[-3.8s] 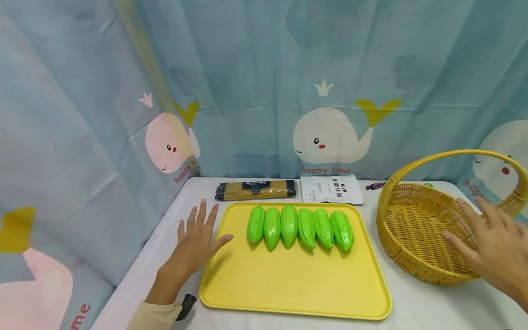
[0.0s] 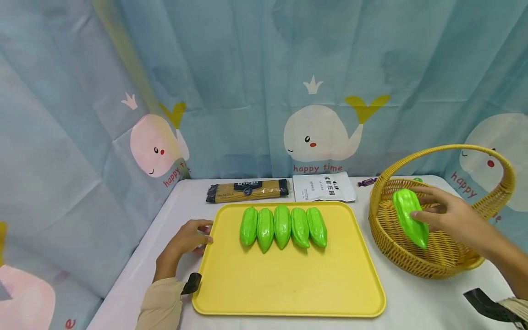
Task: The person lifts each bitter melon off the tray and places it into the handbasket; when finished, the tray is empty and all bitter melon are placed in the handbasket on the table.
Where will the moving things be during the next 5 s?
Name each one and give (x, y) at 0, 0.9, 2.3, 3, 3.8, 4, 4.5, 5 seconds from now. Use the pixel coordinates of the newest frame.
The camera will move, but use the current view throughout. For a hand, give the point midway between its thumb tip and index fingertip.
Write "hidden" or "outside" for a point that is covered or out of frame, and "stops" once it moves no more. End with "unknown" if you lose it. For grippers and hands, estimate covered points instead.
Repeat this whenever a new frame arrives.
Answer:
green bitter melon: (410, 217) (401, 207) (391, 213) (389, 208) stops
right hand: (409, 199) (400, 193) (396, 204) (397, 195) (373, 218) (355, 221) (324, 224) (314, 222)

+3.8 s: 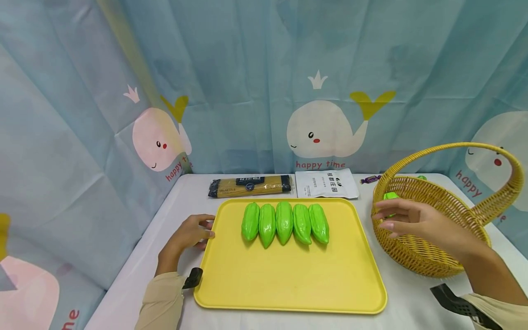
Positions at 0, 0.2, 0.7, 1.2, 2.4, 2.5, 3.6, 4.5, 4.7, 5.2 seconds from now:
green bitter melon: (319, 224) (319, 224) (319, 224) (319, 224) (325, 236) (325, 236) (330, 231) (399, 231) (415, 225) (428, 207)
right hand: (376, 216) (358, 219) (326, 221) (316, 219) (316, 229) (318, 230) (324, 215) (391, 211) (407, 205) (426, 188)

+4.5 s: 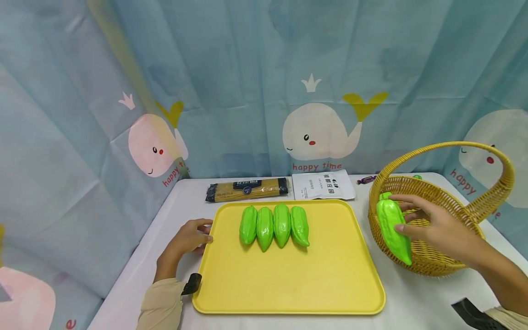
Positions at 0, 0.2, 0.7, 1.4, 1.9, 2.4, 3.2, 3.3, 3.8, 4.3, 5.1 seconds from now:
green bitter melon: (394, 231) (409, 224) (421, 206) (420, 200) (413, 208) (407, 211) stops
right hand: (387, 211) (403, 204) (421, 187) (419, 184) (414, 194) (409, 198) (415, 191) (414, 188) (404, 197) (371, 218) (321, 224)

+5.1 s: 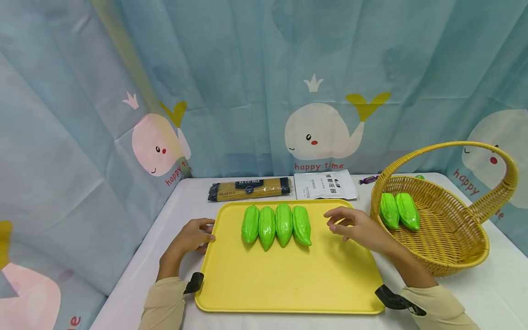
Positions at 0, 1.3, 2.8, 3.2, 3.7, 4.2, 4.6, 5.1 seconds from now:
green bitter melon: (302, 225) (304, 225) (354, 234) (399, 229) (433, 209) (433, 204) (429, 206) (429, 207)
right hand: (323, 224) (300, 226) (342, 220) (390, 210) (428, 189) (431, 187) (425, 191) (427, 193)

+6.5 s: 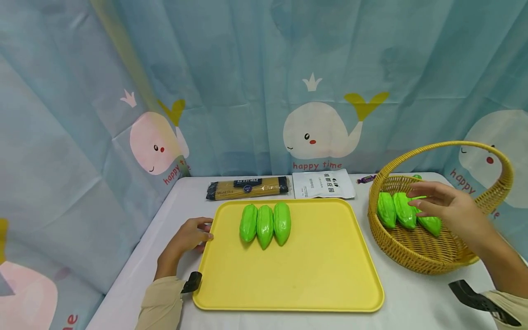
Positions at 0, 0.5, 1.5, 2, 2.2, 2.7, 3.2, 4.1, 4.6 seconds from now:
green bitter melon: (282, 223) (282, 223) (282, 223) (281, 224) (282, 230) (291, 238) (307, 233) (366, 216) (403, 212)
right hand: (409, 195) (359, 205) (290, 221) (278, 222) (276, 224) (278, 228) (294, 218) (355, 196) (393, 189)

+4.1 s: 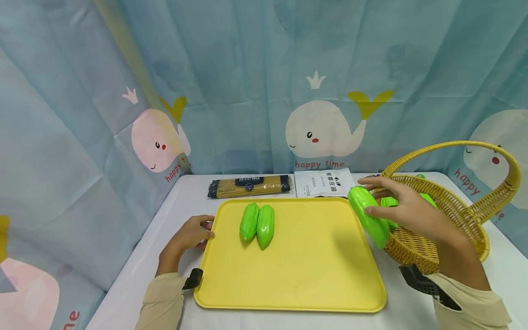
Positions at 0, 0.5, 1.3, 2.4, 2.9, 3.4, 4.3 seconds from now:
green bitter melon: (369, 216) (407, 213) (398, 225) (398, 231) stops
right hand: (359, 196) (397, 189) (388, 208) (389, 200) (366, 207) (323, 214) (265, 221)

